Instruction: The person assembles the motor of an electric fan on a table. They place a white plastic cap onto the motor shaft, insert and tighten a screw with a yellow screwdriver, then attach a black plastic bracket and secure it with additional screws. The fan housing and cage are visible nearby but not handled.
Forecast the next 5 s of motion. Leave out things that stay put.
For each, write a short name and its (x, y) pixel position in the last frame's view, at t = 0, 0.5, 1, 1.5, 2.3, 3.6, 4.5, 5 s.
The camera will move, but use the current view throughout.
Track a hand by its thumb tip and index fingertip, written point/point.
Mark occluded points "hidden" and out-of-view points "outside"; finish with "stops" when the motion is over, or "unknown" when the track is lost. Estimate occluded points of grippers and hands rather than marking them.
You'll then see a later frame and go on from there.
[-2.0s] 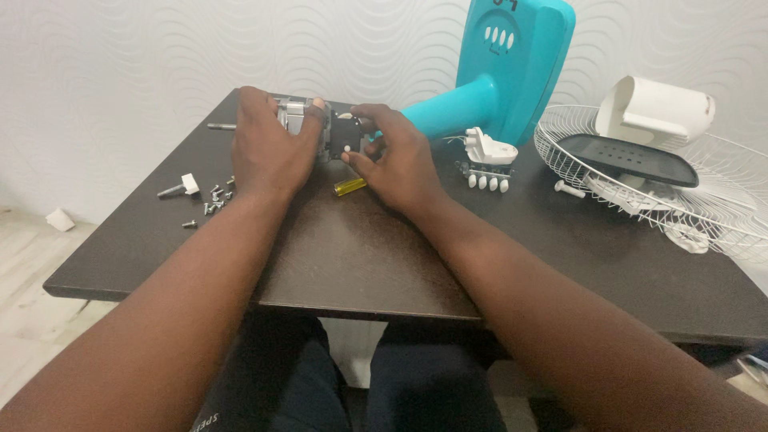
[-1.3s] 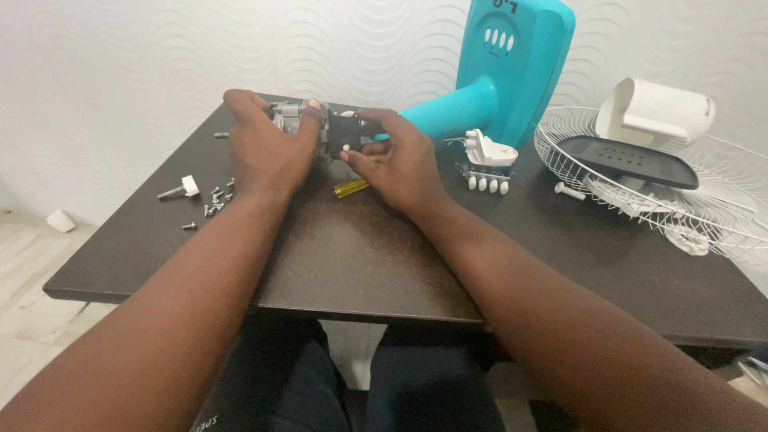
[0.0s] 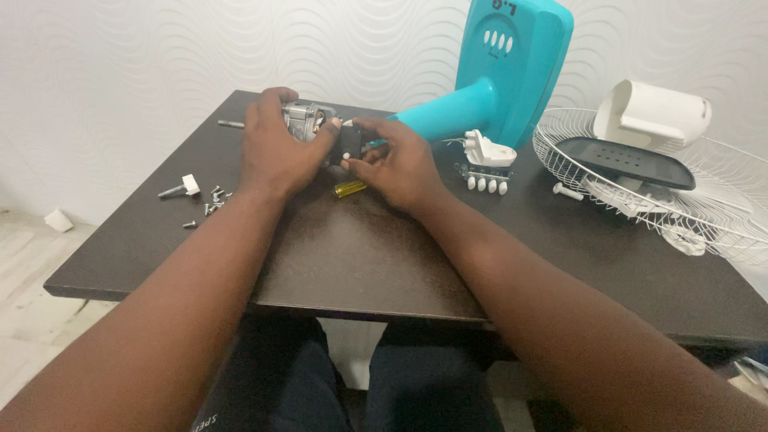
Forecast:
left hand: (331, 127)/(287, 97) (329, 128)/(285, 99) (334, 127)/(287, 96) (338, 142)/(287, 97) (339, 145)/(290, 98) stops
right hand: (347, 167)/(355, 122) (349, 166)/(355, 120) (345, 166)/(355, 124) (348, 164)/(363, 126) (351, 165)/(362, 127) (349, 168)/(365, 131) (355, 167)/(364, 132) (367, 154)/(371, 133)

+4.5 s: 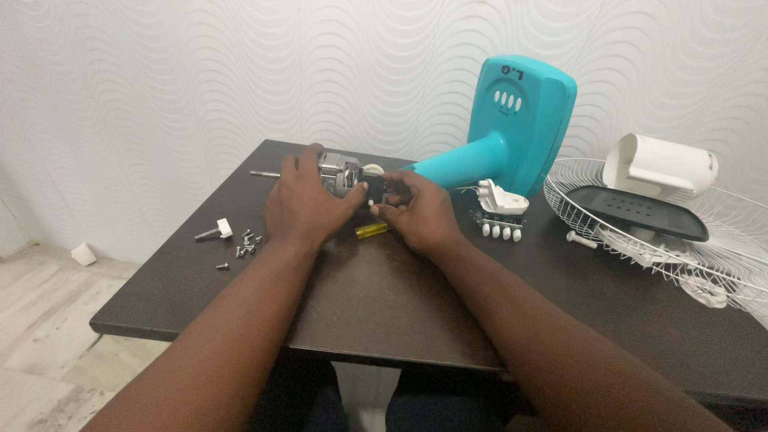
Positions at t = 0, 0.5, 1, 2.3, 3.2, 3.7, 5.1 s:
left hand: (362, 193)/(315, 152) (361, 193)/(312, 148) (358, 190)/(301, 141) (263, 243)/(251, 232) (327, 227)/(312, 224) (372, 192)/(363, 187) (239, 239)/(234, 224)
right hand: (375, 209)/(384, 177) (386, 197)/(390, 177) (382, 202)/(385, 175) (383, 200)/(387, 176) (384, 195)/(389, 173) (378, 196)/(375, 181) (330, 249)/(326, 238)

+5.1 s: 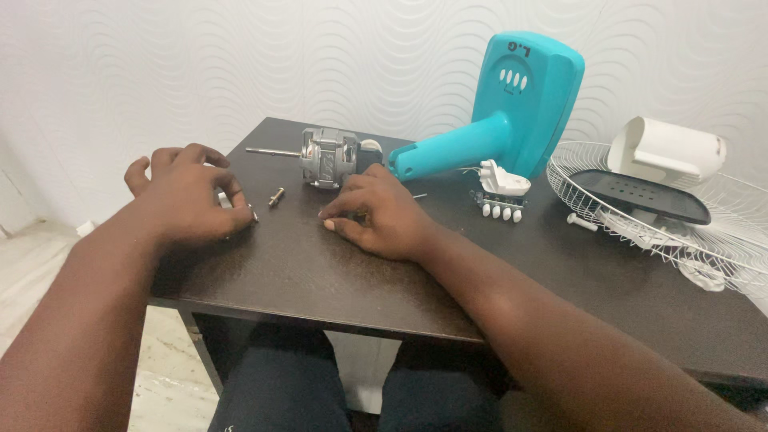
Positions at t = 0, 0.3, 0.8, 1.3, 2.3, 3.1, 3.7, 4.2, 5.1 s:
small silver screw: hidden hidden hidden hidden (241, 211) (252, 193) (368, 156) (382, 159) (381, 161)
left hand: (237, 218)/(233, 203) (242, 217)/(234, 209) (241, 209)/(234, 203) (240, 220)/(238, 210) (234, 222)/(231, 210) (256, 204)/(243, 199) (362, 160)/(356, 154) (364, 181)/(360, 145) (367, 164)/(360, 150)
right hand: (329, 229)/(325, 219) (329, 230)/(323, 218) (329, 230)/(327, 214) (328, 229)/(328, 215) (330, 228)/(333, 218) (331, 226)/(332, 216) (368, 163)/(370, 154) (381, 163)/(389, 157) (383, 171)/(387, 163)

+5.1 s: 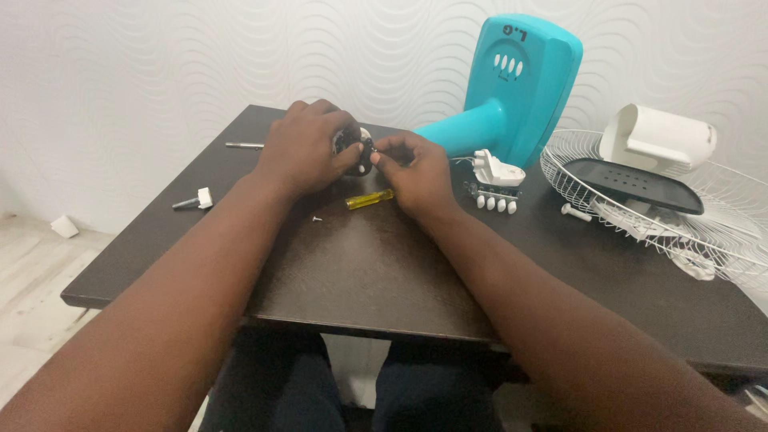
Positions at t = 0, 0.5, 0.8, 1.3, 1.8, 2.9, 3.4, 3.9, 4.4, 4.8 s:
silver fan motor: (326, 145) (329, 149) (329, 149) (330, 149) (310, 142) stops
black plastic gearbox bracket: (360, 152) (364, 157) (364, 158) (365, 159) (347, 145) (353, 142) stops
yellow screwdriver: (373, 198) (373, 198) (373, 198) (373, 198) (360, 201) (388, 131) (399, 141) stops
small silver screw: (372, 148) (374, 147) (374, 146) (373, 144) hidden (361, 135) (361, 135) hidden hidden hidden
left hand: (358, 151)/(350, 136) (362, 151)/(353, 138) (363, 152)/(354, 143) (364, 152)/(355, 140) (341, 142)/(334, 130) (347, 139)/(339, 128) stops
right hand: (374, 158)/(378, 150) (375, 156)/(380, 149) (373, 152)/(384, 146) (373, 151)/(379, 139) (363, 192)/(357, 180) (378, 142)/(391, 141) (389, 143)/(397, 134) (390, 140)/(397, 133) (385, 138)/(400, 150) (377, 140)/(394, 135)

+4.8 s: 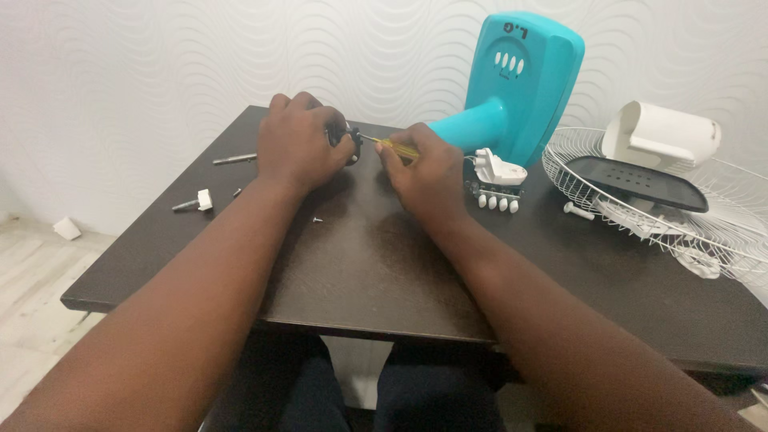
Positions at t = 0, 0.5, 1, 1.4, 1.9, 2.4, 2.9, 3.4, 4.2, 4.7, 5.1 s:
yellow screwdriver: (396, 148) (391, 151) (386, 155) (385, 151) (386, 155) (388, 156) (388, 149) (382, 149) (386, 158) (379, 151) (385, 154)
right hand: (377, 143)/(393, 138) (379, 153)/(394, 143) (378, 153)/(395, 151) (377, 148)/(391, 154) (376, 156)/(394, 148) (378, 156)/(393, 152) (380, 151)/(393, 145) (378, 147)/(390, 153) (378, 163)/(396, 157) (375, 151)/(391, 174) (379, 153)/(386, 148)

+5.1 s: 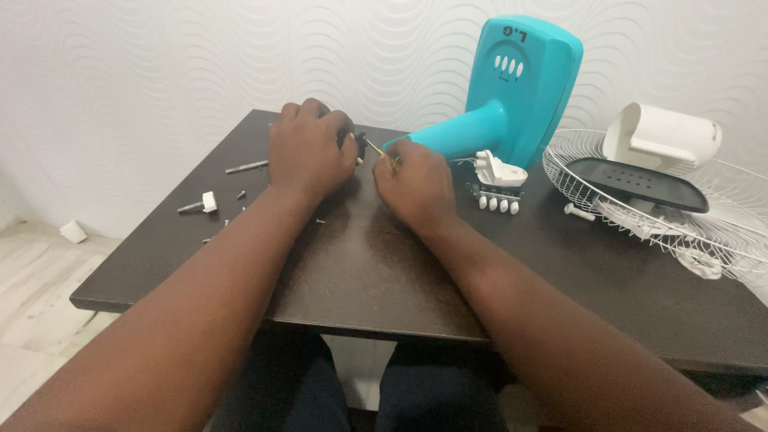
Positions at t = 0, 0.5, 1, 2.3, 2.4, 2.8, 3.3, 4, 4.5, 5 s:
black plastic gearbox bracket: (361, 145) (362, 146) (363, 147) (357, 148) (359, 149) (362, 149) (371, 148) (342, 140) stops
yellow screwdriver: (386, 157) (387, 154) (381, 152) (395, 155) (394, 155) (379, 156) (378, 158) (381, 172) (377, 181) (390, 191)
left hand: (351, 139)/(345, 134) (351, 140)/(345, 133) (353, 141)/(345, 134) (342, 168)/(339, 123) (342, 168)/(339, 124) (348, 170)/(346, 127) (356, 174)/(352, 131) (335, 168)/(330, 119) (336, 163)/(326, 114) (336, 158)/(323, 110)
right hand: (381, 157)/(388, 151) (380, 158)/(389, 153) (378, 152)/(385, 154) (383, 155)/(396, 157) (383, 156)/(396, 158) (367, 170)/(384, 159) (372, 168)/(388, 166) (369, 178)/(389, 177) (372, 189)/(391, 187) (400, 163)/(416, 174)

